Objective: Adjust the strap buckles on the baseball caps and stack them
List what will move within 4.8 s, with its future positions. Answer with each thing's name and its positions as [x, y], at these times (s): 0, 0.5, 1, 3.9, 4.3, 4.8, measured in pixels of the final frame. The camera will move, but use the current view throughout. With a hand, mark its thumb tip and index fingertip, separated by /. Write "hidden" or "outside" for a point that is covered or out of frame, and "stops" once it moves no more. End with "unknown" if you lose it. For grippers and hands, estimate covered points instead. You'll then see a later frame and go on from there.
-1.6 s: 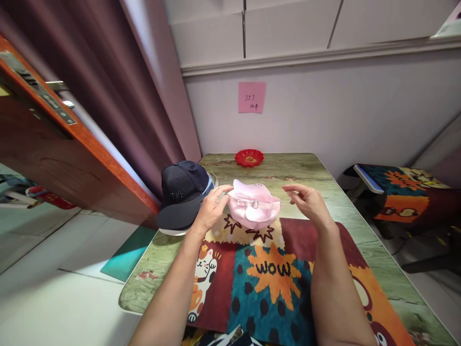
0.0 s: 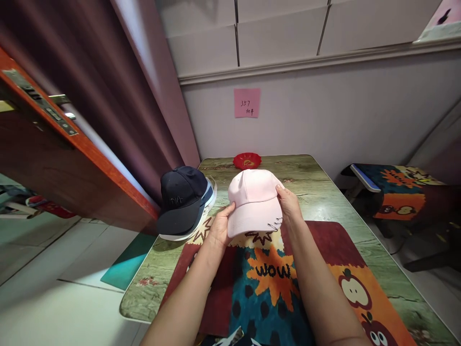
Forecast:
pink baseball cap: [254, 202] [236, 177] [271, 188] [314, 190] stops
black baseball cap: [182, 197] [182, 197] [182, 197] [182, 201] [180, 198] [209, 189]
left hand: [238, 202]/[245, 197] [220, 181]/[229, 178] [254, 187]/[257, 187] [186, 186]/[172, 174] [177, 183]/[163, 170] [196, 170]/[183, 153]
right hand: [273, 183]/[274, 187] [274, 188]/[270, 195] [295, 207]/[295, 204] [298, 213]/[302, 207] [267, 209]/[269, 207] [228, 197]/[225, 188]

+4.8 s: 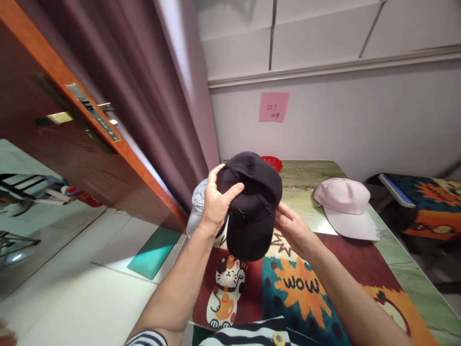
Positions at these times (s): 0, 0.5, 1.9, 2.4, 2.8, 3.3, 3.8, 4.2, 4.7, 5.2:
black baseball cap: [251, 202] [293, 226] [285, 212] stops
left hand: [242, 185]/[226, 165] [257, 205]/[277, 214] [264, 210]/[266, 211] [282, 215]/[279, 213] [285, 219]/[282, 216] [272, 209]/[277, 210] [285, 215]/[286, 209] [284, 214]/[288, 205] [280, 214]/[285, 207] [282, 214]/[282, 206]
right hand: [276, 215]/[265, 202] [313, 206]/[296, 202] [311, 221]/[307, 219] [293, 217]/[295, 217] [295, 217]/[295, 218] [293, 207]/[289, 209] [287, 208]/[288, 215] [291, 208]/[291, 215] [286, 211]/[287, 217] [299, 202]/[293, 204]

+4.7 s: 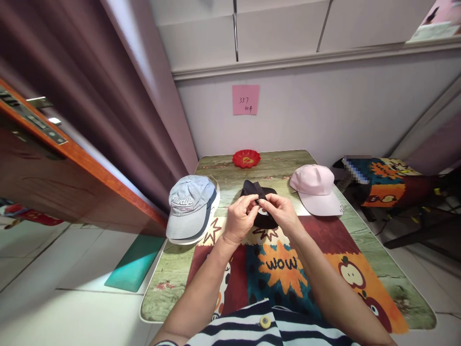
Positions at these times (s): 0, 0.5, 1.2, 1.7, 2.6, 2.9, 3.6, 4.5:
left hand: [255, 205]/[259, 198] [257, 205]/[256, 197] [261, 205]/[257, 197] [261, 210]/[259, 200] [262, 212]/[261, 201] [261, 210]/[260, 201] [257, 202]/[253, 204] [251, 196]/[244, 196]
right hand: [258, 201]/[261, 207] [270, 191]/[266, 194] [261, 199]/[263, 209] [262, 204]/[266, 213] [261, 205]/[263, 208] [258, 204]/[261, 204] [255, 207]/[254, 198] [257, 207]/[257, 200]

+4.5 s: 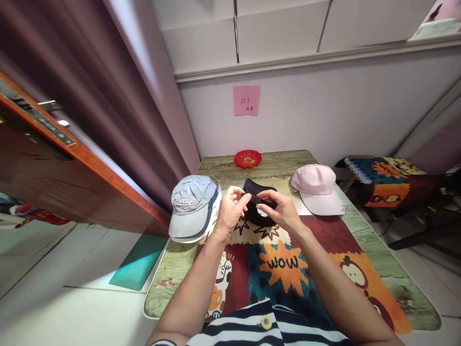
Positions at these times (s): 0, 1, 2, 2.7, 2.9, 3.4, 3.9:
left hand: [251, 195]/[245, 195] [262, 195]/[260, 197] [268, 208]/[262, 201] [267, 208]/[264, 202] [266, 208]/[266, 202] [267, 211]/[268, 205] [261, 208]/[260, 202]
right hand: [258, 205]/[258, 199] [259, 202]/[254, 195] [274, 192]/[273, 196] [270, 202]/[273, 205] [270, 203]/[272, 206] [267, 206]/[270, 207] [262, 208]/[259, 197]

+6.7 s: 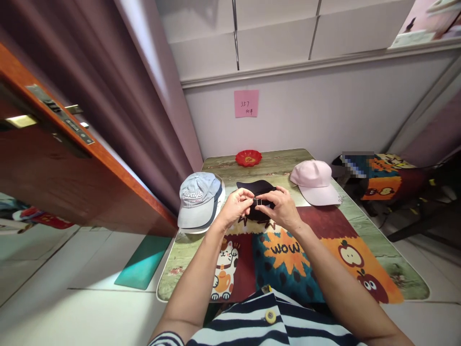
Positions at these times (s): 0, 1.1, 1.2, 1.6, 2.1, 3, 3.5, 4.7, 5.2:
black baseball cap: [257, 200] [256, 213] [255, 212] [258, 208] [248, 202] [253, 202] [256, 234] [315, 172] [320, 162]
left hand: [255, 201]/[253, 198] [257, 214]/[256, 216] [258, 213]/[256, 216] [260, 208]/[258, 210] [226, 195]/[229, 191] [227, 194]/[231, 185] [225, 211]/[240, 205] [266, 231]/[268, 238] [265, 231]/[267, 237]
right hand: [255, 206]/[256, 200] [258, 213]/[256, 212] [259, 212]/[257, 214] [262, 207]/[261, 211] [293, 195]/[290, 187] [279, 188]/[277, 185] [268, 207]/[269, 208] [331, 182]/[332, 180] [334, 181]/[339, 179]

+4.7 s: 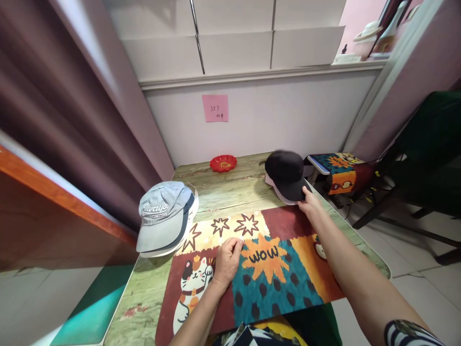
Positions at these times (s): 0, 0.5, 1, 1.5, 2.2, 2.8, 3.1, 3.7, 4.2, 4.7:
black baseball cap: [287, 173] [291, 163] [288, 170] [258, 192] [256, 203] [255, 196] [244, 205] [248, 217] [252, 224] [252, 237]
left hand: [242, 241]/[245, 248] [242, 241]/[245, 248] [242, 242]/[245, 248] [229, 191]/[226, 174] [219, 190]/[232, 202] [236, 182]/[237, 182] [230, 176]/[234, 178] [229, 205]/[234, 202] [233, 193]/[234, 201] [234, 215]/[240, 213]
right hand: [302, 181]/[303, 180] [305, 181]/[309, 178] [305, 183]/[308, 180] [292, 204]/[293, 195] [286, 209]/[285, 201] [285, 205]/[283, 195] [274, 221]/[271, 216] [254, 186]/[249, 186] [260, 190]/[264, 200] [263, 202]/[258, 205]

